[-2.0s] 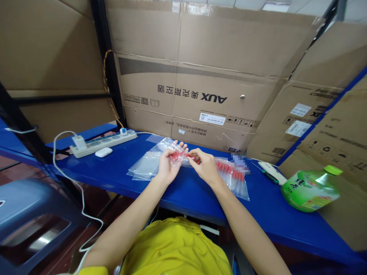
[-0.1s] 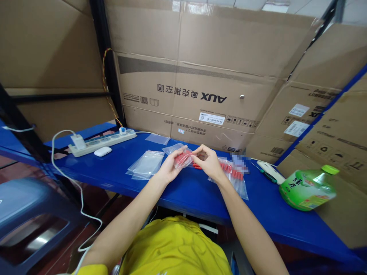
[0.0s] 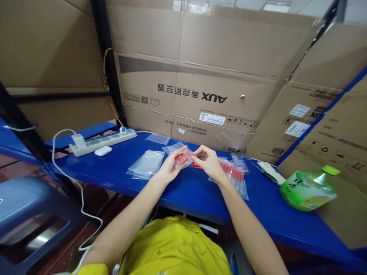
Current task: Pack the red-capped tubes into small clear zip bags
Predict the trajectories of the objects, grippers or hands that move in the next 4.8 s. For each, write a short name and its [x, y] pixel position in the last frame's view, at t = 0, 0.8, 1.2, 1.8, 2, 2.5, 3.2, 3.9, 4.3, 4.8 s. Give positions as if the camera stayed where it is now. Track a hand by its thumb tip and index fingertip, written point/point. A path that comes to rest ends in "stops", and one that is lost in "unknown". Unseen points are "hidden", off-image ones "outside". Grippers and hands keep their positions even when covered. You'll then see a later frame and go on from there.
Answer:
clear zip bag: [178, 154] [179, 155] [181, 155] [182, 156] [182, 156] [188, 155] [197, 157] [188, 167] [189, 166] [190, 165]
left hand: [184, 153]/[187, 146] [185, 153]/[187, 146] [185, 153]/[185, 144] [187, 155]/[187, 147] [188, 155]/[186, 146] [184, 151]/[193, 151] [188, 147]/[184, 148] [190, 150]/[188, 154] [193, 151]/[191, 154] [194, 152]/[192, 154]
right hand: [189, 157]/[195, 157] [189, 155]/[194, 156] [191, 153]/[191, 152] [194, 155]/[197, 156] [195, 158]/[197, 157] [198, 153]/[193, 148] [206, 143]/[206, 145] [191, 154]/[192, 157] stops

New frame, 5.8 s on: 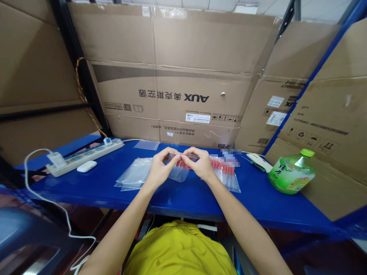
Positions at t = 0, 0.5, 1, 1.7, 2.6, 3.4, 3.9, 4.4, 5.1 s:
clear zip bag: [179, 168] [180, 168] [178, 168] [180, 166] [217, 174] stops
clear zip bag: hidden hidden hidden [139, 173] [139, 173] [145, 163] [162, 154] [168, 155] [172, 152]
left hand: [181, 156]/[179, 158] [178, 154]/[177, 156] [178, 153]/[176, 156] [179, 154]/[178, 155] [159, 150]/[160, 151] [147, 152]/[147, 145] [166, 150]/[163, 149] [169, 152]/[167, 157] [168, 153]/[166, 157]
right hand: [182, 157]/[182, 159] [182, 156]/[183, 157] [182, 155]/[183, 159] [183, 154]/[183, 158] [222, 159]/[222, 163] [168, 149]/[168, 142] [171, 151]/[171, 154] [170, 155]/[168, 157] [179, 151]/[179, 151]

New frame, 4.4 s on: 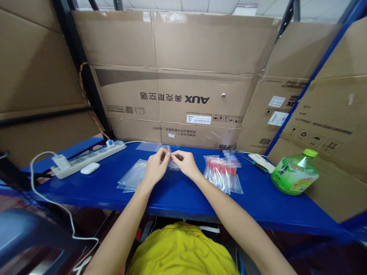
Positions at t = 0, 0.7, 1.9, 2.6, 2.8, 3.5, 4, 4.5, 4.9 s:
clear zip bag: [169, 157] [174, 154] [165, 158] [152, 157] [149, 158] [141, 160] [144, 154] [148, 152] [151, 152]
red-capped tube: hidden hidden hidden hidden [183, 158] [180, 148] [159, 159] [157, 158] [156, 158]
left hand: [170, 153]/[168, 158] [170, 154]/[167, 158] [163, 148]/[167, 149] [153, 151]/[156, 153] [148, 151]/[154, 153] [138, 154]/[143, 155] [151, 151]/[150, 147] [155, 149]/[159, 146] [157, 151]/[156, 146]
right hand: [171, 156]/[169, 159] [180, 153]/[180, 152] [172, 158]/[167, 158] [183, 154]/[180, 152] [191, 158]/[191, 157] [189, 151]/[187, 150] [167, 164]/[165, 161] [163, 163]/[160, 160] [164, 162]/[160, 160]

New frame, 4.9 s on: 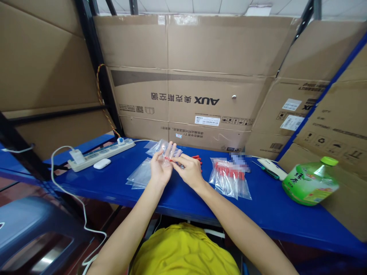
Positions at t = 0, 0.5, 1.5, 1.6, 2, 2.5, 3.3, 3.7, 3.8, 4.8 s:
clear zip bag: [161, 150] [164, 153] [162, 155] [160, 155] [153, 158] [162, 154] [163, 154] [163, 154] [163, 154] [159, 154]
red-capped tube: [165, 157] [165, 158] [161, 160] [159, 160] [153, 163] hidden hidden hidden hidden hidden
red-capped tube: hidden hidden [188, 160] [188, 159] [179, 157] [170, 158] hidden hidden hidden hidden
red-capped tube: hidden hidden hidden hidden hidden hidden hidden [189, 161] [190, 161] [180, 154]
left hand: [166, 150]/[164, 146] [169, 151]/[166, 142] [163, 151]/[158, 147] [160, 150]/[157, 148] [149, 154]/[150, 152] [171, 155]/[165, 143] [170, 156]/[163, 144] [168, 155]/[160, 145] [168, 155]/[160, 145] [158, 152]/[158, 146]
right hand: [172, 162]/[168, 159] [171, 162]/[168, 163] [197, 164]/[196, 164] [196, 162]/[195, 160] [189, 158]/[192, 156] [175, 162]/[173, 162] [183, 158]/[178, 156] [199, 166]/[197, 163] [200, 166]/[198, 165] [189, 156]/[186, 155]

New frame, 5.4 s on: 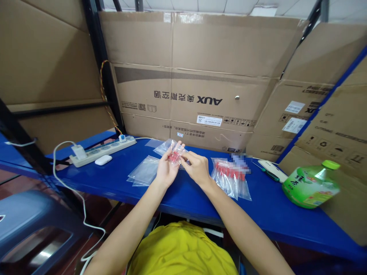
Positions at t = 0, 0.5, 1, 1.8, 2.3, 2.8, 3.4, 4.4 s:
red-capped tube: hidden hidden hidden [192, 154] [190, 153] [195, 148] [184, 155] [180, 154]
left hand: [174, 150]/[177, 140] [172, 149]/[175, 139] [167, 150]/[163, 142] [163, 149]/[161, 142] [163, 149]/[162, 145] [163, 149]/[162, 145] [175, 151]/[176, 142] [178, 152]/[180, 143]
right hand: [181, 157]/[179, 157] [181, 160]/[176, 158] [198, 155]/[194, 154] [200, 156]/[198, 155] [195, 157]/[197, 156] [204, 150]/[205, 150] [189, 159]/[187, 158] [187, 158]/[188, 159]

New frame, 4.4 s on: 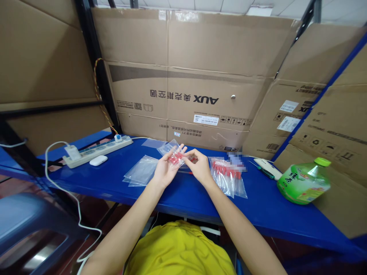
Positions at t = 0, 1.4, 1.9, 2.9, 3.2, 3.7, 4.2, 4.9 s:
clear zip bag: [173, 153] [162, 153] [169, 151] [172, 154] [172, 156] [174, 159] [177, 160] [177, 159]
red-capped tube: hidden [191, 154] [183, 154] [180, 156] [178, 157] hidden hidden hidden
left hand: [175, 152]/[177, 143] [162, 150]/[158, 145] [177, 155]/[170, 140] [178, 153]/[176, 145] [178, 154]/[177, 146] [179, 154]/[178, 149] [182, 156]/[181, 150] [183, 155]/[181, 149]
right hand: [183, 158]/[185, 158] [199, 158]/[201, 155] [190, 158]/[190, 158] [186, 161]/[185, 161] [184, 163]/[186, 162] [185, 163]/[188, 162] [188, 162]/[191, 166] [189, 160]/[189, 160]

